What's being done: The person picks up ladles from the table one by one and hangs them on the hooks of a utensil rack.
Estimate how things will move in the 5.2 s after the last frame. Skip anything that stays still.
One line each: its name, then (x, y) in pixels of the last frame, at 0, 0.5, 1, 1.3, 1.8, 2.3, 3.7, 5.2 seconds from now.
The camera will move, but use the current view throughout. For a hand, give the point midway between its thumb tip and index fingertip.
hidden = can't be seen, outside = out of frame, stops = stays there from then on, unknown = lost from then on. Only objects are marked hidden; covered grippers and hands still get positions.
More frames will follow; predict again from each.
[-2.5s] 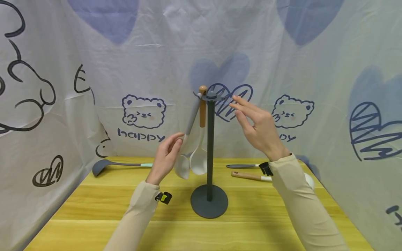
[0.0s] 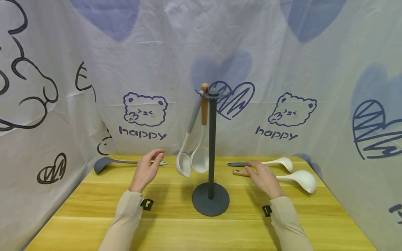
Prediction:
dark ladle with mint green handle: (127, 162) (127, 162) (129, 162) (129, 162) (128, 169) (132, 162) (141, 157) (143, 154)
left hand: (164, 151) (156, 156) (143, 161) (141, 163) (143, 165) (148, 155) (157, 149) (152, 147)

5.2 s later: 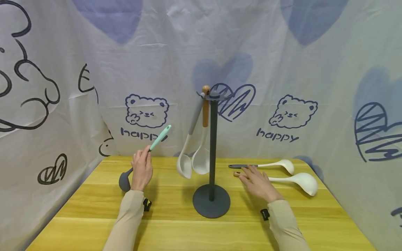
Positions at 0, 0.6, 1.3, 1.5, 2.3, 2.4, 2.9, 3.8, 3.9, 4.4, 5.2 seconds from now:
dark ladle with mint green handle: (144, 155) (149, 154) (155, 145) (158, 141) (166, 135) (167, 134) (177, 130) (184, 137) (184, 138) (189, 141) (191, 141)
left hand: (153, 148) (159, 147) (162, 139) (164, 136) (172, 127) (174, 127) (182, 125) (187, 132) (188, 133) (191, 138) (192, 141)
right hand: (237, 168) (230, 162) (222, 144) (223, 135) (230, 94) (229, 93) (222, 100) stops

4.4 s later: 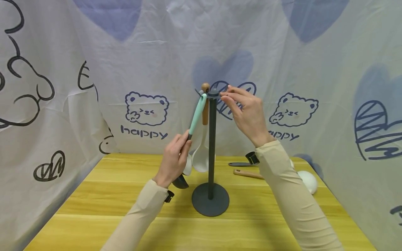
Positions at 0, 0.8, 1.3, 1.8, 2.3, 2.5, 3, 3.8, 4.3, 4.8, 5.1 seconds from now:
left hand: (191, 136) (192, 139) (190, 141) (185, 143) stops
right hand: (220, 98) (219, 98) (224, 99) (227, 110) (227, 127) (228, 132) (237, 145) (249, 154) (253, 160) (261, 166) (266, 169)

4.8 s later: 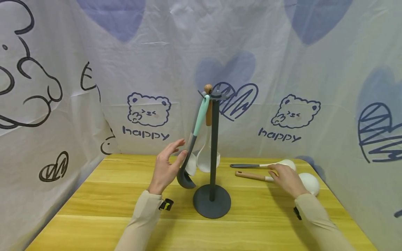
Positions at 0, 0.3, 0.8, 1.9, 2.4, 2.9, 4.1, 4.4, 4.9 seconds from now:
white ladle with wooden handle: (272, 179) (272, 179) (278, 180) (278, 180) (277, 175) (275, 169) (259, 152) (256, 148) (253, 139)
left hand: (185, 145) (185, 145) (185, 145) (188, 145) (187, 144) (187, 135) (203, 92) (209, 89) (209, 87)
right hand: (263, 168) (268, 171) (277, 176) (276, 178) (276, 175) (275, 168) (258, 156) (256, 152) (252, 144)

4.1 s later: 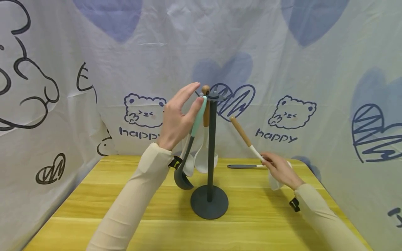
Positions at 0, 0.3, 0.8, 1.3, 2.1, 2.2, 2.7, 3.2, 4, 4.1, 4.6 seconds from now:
white ladle with wooden handle: (256, 153) (254, 148) (250, 140) (245, 132) (242, 128) (242, 128) (241, 129) (237, 130) (231, 131) (229, 131) (224, 131)
left hand: (200, 93) (206, 90) (206, 88) (208, 91) stops
right hand: (255, 157) (253, 153) (249, 145) (243, 139) (240, 135) (240, 135) (240, 135) (236, 136) (229, 138) (228, 138) (222, 139)

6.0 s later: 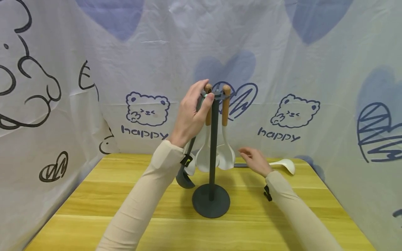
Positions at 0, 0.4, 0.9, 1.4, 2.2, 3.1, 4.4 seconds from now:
white ladle with gray handle: (271, 164) (271, 164) (271, 164) (264, 165) (264, 169) (268, 158) (267, 147)
left hand: (209, 89) (204, 95) (201, 100) (200, 102) (196, 100) (198, 97) (206, 88)
right hand: (236, 150) (249, 157) (261, 160) (264, 164) (267, 167) (272, 162) (266, 150)

